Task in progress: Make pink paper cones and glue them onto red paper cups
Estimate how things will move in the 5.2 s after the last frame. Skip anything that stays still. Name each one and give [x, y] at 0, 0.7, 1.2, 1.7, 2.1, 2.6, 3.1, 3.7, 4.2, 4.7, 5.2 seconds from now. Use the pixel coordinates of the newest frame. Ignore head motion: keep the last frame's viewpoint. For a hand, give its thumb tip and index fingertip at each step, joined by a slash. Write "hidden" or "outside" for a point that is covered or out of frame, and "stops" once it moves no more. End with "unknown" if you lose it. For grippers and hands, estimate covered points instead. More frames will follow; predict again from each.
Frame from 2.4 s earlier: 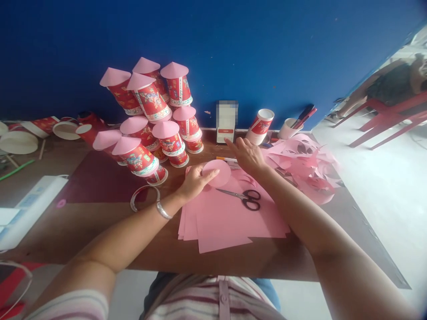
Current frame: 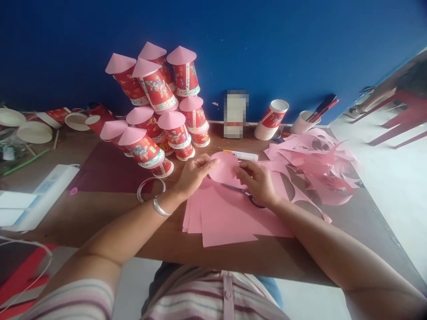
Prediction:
pink paper circle: [223, 167] [227, 168] [223, 166] [221, 166] [217, 160] [218, 159] [214, 155] [213, 154] [217, 157] stops
black-handled scissors: [247, 193] [247, 193] [247, 193] [247, 193] [247, 193] [247, 193] [257, 184] [245, 174] [244, 177] stops
left hand: [219, 158]/[208, 172] [219, 161]/[214, 165] [225, 167]/[221, 169] [222, 165]/[218, 168] [217, 161]/[214, 165] [218, 161]/[215, 163] [215, 156]/[214, 160] [215, 154]/[215, 158] [218, 156]/[215, 163] stops
right hand: [234, 167]/[237, 176] [240, 160]/[234, 166] [228, 169]/[234, 179] [230, 170]/[232, 176] [251, 184]/[253, 187] [265, 193]/[261, 198] [266, 190]/[256, 182] [245, 179]/[237, 169] [250, 183]/[238, 175] stops

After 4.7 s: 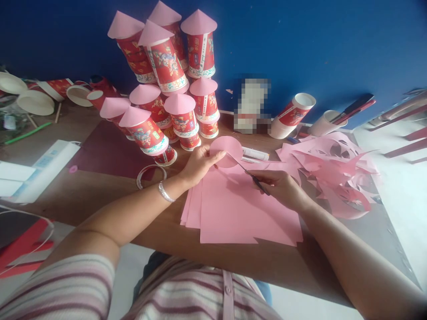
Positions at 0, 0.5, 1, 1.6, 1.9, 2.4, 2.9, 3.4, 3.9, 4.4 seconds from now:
left hand: [229, 152]/[222, 158] [229, 152]/[224, 157] [228, 152]/[227, 155] [228, 152]/[227, 154] [229, 151]/[229, 153] [229, 152]/[227, 155] [229, 153]/[229, 152] stops

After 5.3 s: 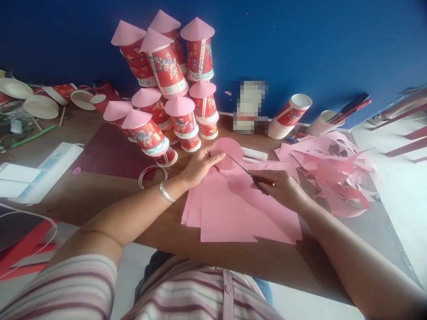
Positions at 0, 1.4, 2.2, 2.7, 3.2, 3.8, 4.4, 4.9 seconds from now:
pink paper circle: [227, 153] [222, 151] [231, 177] [235, 182] [237, 181] [237, 182] [235, 177] [228, 190]
black-handled scissors: [252, 177] [259, 187] [254, 194] [254, 194] [254, 194] [254, 194] [254, 194] [269, 192]
left hand: [228, 154]/[229, 155] [224, 151]/[219, 153] [231, 161]/[224, 169] [237, 170]/[227, 179] unknown
right hand: [256, 183]/[246, 174] [272, 191]/[255, 183] [241, 178]/[247, 183] [237, 174]/[244, 179] [244, 171]/[247, 164] [244, 172]/[243, 165] [246, 178]/[245, 175] [266, 182]/[259, 180]

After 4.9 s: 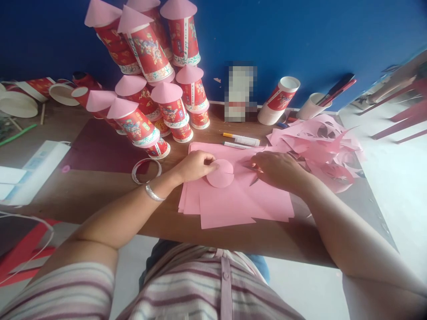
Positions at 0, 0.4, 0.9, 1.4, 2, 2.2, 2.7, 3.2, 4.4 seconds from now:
white glue stick: [247, 140] [247, 140] [247, 140] [244, 140] [226, 154] [227, 152] [231, 145] [220, 152] [220, 160]
translucent glue stick cap: hidden hidden hidden hidden [215, 156] [214, 153] [204, 150] hidden hidden
left hand: [220, 166]/[208, 170] [217, 168]/[214, 162] [211, 161]/[208, 156] [212, 156]/[213, 158] [222, 160]/[224, 150] [220, 157]/[220, 150] [204, 153]/[211, 150] [223, 160]/[223, 153] [225, 163]/[222, 162]
right hand: [259, 167]/[253, 166] [244, 163]/[242, 165] [256, 142]/[253, 145] [253, 141]/[251, 143] [235, 158]/[232, 156] [232, 153]/[231, 152] [242, 139]/[240, 148] [233, 152]/[230, 153] [233, 149]/[237, 174]

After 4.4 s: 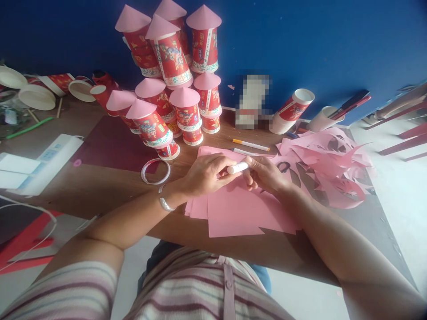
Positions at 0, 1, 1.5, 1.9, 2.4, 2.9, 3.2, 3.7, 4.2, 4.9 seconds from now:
white glue stick: [238, 167] [239, 167] [237, 164] [237, 163] [244, 167] [231, 171] [230, 173] [232, 169] [235, 168] [229, 171]
left hand: [237, 170]/[234, 169] [238, 170]/[234, 169] [238, 168]/[233, 166] [238, 170]/[234, 162] [222, 186]/[220, 187] [221, 186]/[218, 188] stops
right hand: [246, 157]/[248, 181] [248, 157]/[249, 181] [248, 161]/[242, 163] [249, 158]/[248, 166] [239, 166]/[244, 166] [226, 174]/[230, 174] [224, 176]/[227, 175] [227, 170]/[230, 171] [231, 169]/[233, 169] [225, 173]/[227, 172]

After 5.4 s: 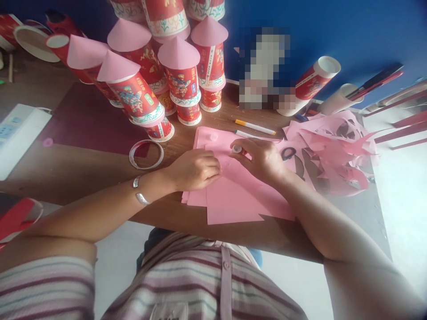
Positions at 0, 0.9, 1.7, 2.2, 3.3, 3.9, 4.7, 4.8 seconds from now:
white glue stick: [237, 150] [239, 150] [256, 134] [247, 138] [246, 137] [257, 127] [251, 129] [251, 131]
translucent glue stick cap: [213, 136] [213, 136] hidden hidden hidden [217, 132] [238, 125] [239, 127]
left hand: [222, 173]/[218, 176] [223, 174]/[218, 175] [246, 156]/[245, 129] [242, 140]/[242, 138] [244, 142]/[237, 141] [213, 138]/[213, 138] [240, 134]/[237, 124] [242, 136]/[237, 125]
right hand: [232, 151]/[234, 152] [235, 150]/[236, 149] [272, 127]/[258, 129] [264, 131]/[250, 132] [263, 137]/[256, 133] [270, 126]/[268, 128] [262, 133]/[259, 130] [261, 135]/[259, 132]

